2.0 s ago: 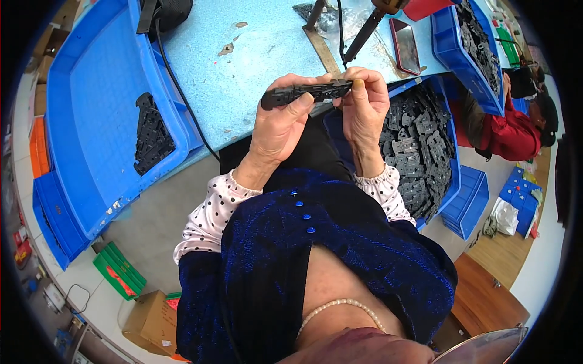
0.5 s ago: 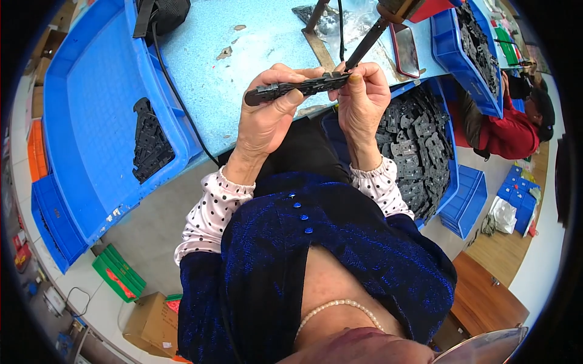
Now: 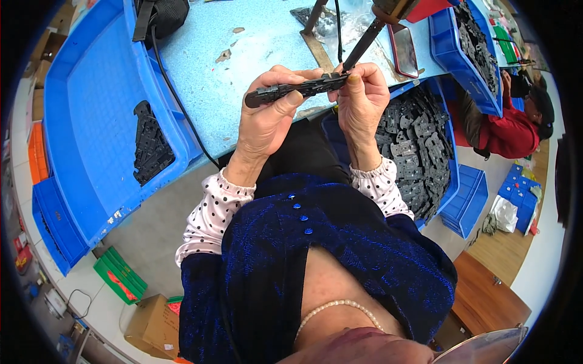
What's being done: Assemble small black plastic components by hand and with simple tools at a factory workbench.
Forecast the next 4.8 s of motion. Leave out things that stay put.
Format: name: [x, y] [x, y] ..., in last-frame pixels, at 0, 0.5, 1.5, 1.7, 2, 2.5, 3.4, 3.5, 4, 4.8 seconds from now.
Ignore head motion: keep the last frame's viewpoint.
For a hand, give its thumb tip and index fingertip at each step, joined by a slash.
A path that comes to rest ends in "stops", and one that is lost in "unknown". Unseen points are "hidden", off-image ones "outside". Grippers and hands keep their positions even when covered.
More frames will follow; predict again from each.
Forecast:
black plastic toy car chassis: [298, 89] [296, 89] [346, 105] hidden hidden hidden hidden hidden hidden hidden
black plastic toy car chassis: hidden hidden hidden hidden [144, 137] [119, 131] [281, 79] [282, 74] [281, 82] [291, 87]
left hand: [301, 99]/[296, 81] [299, 98]/[293, 80] [336, 126]/[341, 92] [252, 124]/[253, 94] [145, 140]/[135, 122] [127, 133]/[119, 123] [280, 76]/[278, 69] [283, 74]/[281, 66] [284, 84]/[282, 69] [291, 93]/[290, 73]
right hand: [355, 74]/[351, 74] [354, 75]/[351, 74] [385, 87]/[382, 79] [432, 126]/[428, 122] [430, 122]/[432, 120] [332, 27]/[331, 23] [362, 48]/[359, 46] [364, 51]/[360, 49] [367, 60]/[359, 55] [357, 72]/[351, 72]

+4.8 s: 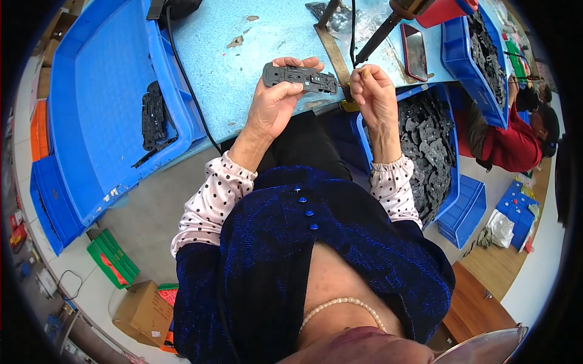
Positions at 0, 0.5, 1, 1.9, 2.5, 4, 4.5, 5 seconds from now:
black plastic toy car chassis: [300, 79] [309, 86] [315, 90] [317, 104] [312, 84] [312, 79] [312, 79] [347, 113]
left hand: [299, 85]/[300, 64] [306, 92]/[304, 68] [313, 98]/[311, 72] [317, 117]/[316, 92] [311, 97]/[314, 89] [311, 92]/[312, 85] [310, 92]/[311, 84] [334, 127]/[348, 100]
right hand: [367, 71]/[361, 70] [357, 76]/[355, 77] [362, 80]/[361, 81] [366, 93]/[368, 92] [368, 72]/[367, 71] unknown

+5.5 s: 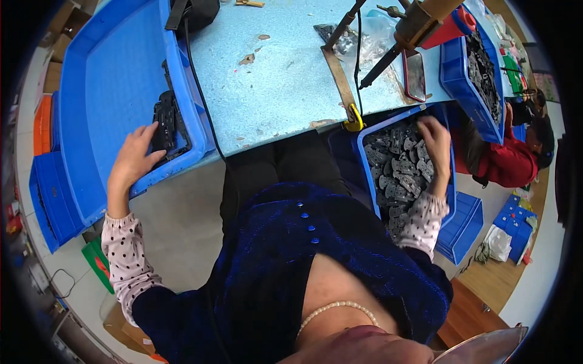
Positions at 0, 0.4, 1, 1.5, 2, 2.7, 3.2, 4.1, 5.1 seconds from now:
black plastic toy car chassis: [164, 123] [164, 123] [157, 127] [246, 94] [307, 90] [324, 112] [318, 101] [314, 92] [317, 96]
left hand: [153, 141]/[149, 117] [169, 135]/[161, 111] [165, 93]/[157, 88] [249, 69]/[235, 49] [294, 92]/[301, 79] [322, 98]/[319, 88] [314, 89]/[312, 78] [303, 83]/[298, 72] [306, 86]/[322, 80]
right hand: [423, 126]/[425, 125] [358, 48]/[355, 43] [359, 38]/[358, 33] [374, 55]/[369, 54] [382, 78]/[377, 74] [380, 91]/[375, 87] [366, 98]/[365, 93] [357, 104]/[352, 103] [362, 104]/[358, 104]

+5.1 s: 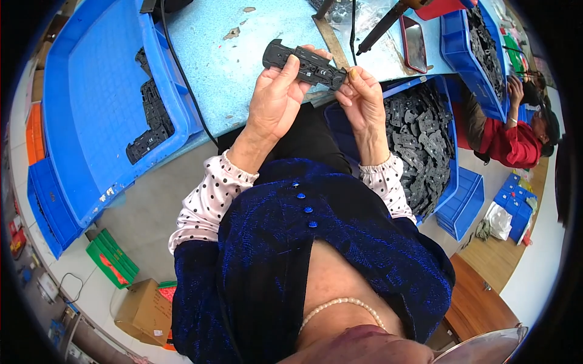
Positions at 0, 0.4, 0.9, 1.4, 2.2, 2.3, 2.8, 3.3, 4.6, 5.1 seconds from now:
black plastic toy car chassis: [305, 65] [306, 69] [311, 82] [312, 89] [310, 76] [310, 75] [309, 74] [310, 74] hidden hidden
black plastic toy car chassis: [143, 63] [143, 63] [143, 63] [143, 63] [143, 63] [143, 63] [143, 63] [143, 63] [143, 63] [130, 40]
left hand: [294, 56]/[311, 49] [294, 61]/[313, 52] [301, 80]/[322, 65] [314, 102]/[329, 86] unknown
right hand: [356, 73]/[352, 74] [353, 74]/[354, 75] [361, 81]/[364, 81] [363, 73]/[366, 72] [362, 58]/[365, 59] [362, 58]/[365, 59] [361, 58]/[364, 59] [362, 58]/[365, 59] [440, 133]/[443, 132] [353, 15]/[350, 10]

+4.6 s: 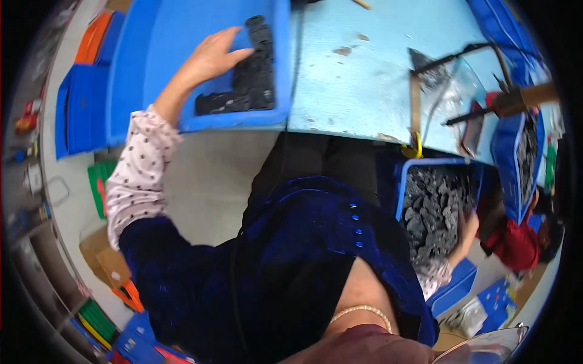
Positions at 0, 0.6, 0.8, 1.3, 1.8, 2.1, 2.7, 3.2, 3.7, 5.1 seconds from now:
black plastic toy car chassis: [260, 38] [258, 4] outside [380, 108] [389, 96] [396, 125] [400, 102] [402, 108] [406, 122] [415, 120]
left hand: [247, 48]/[238, 28] [253, 4]/outside outside [384, 90]/[388, 68] [370, 107]/[375, 91] [392, 122]/[394, 118] [394, 93]/[391, 83] [396, 97]/[403, 92] [406, 118]/[413, 114] [418, 130]/[428, 124]
right hand: [461, 210]/[464, 210] [433, 80]/[433, 74] [426, 77]/[424, 72] [448, 107]/[447, 104] [440, 126]/[438, 123] [429, 125]/[426, 124] [419, 128]/[417, 128] [425, 129]/[424, 126] [429, 135]/[428, 132] [446, 128]/[440, 129]

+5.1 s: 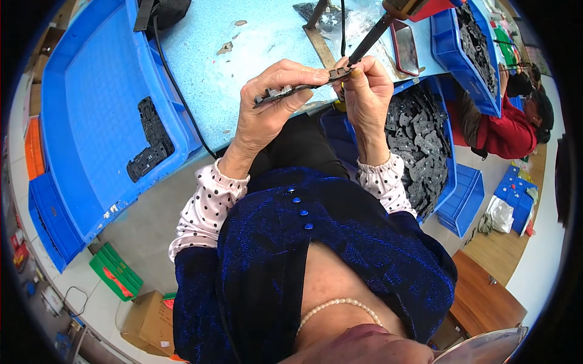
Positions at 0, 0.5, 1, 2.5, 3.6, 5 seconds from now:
black plastic toy car chassis: [147, 162] [147, 162] [147, 162] [173, 138] [152, 133] [108, 123]
left hand: [313, 94]/[319, 81] [314, 93]/[319, 80] [313, 95]/[318, 79] [170, 149]/[165, 134] [160, 142]/[161, 118] [126, 128]/[120, 100]

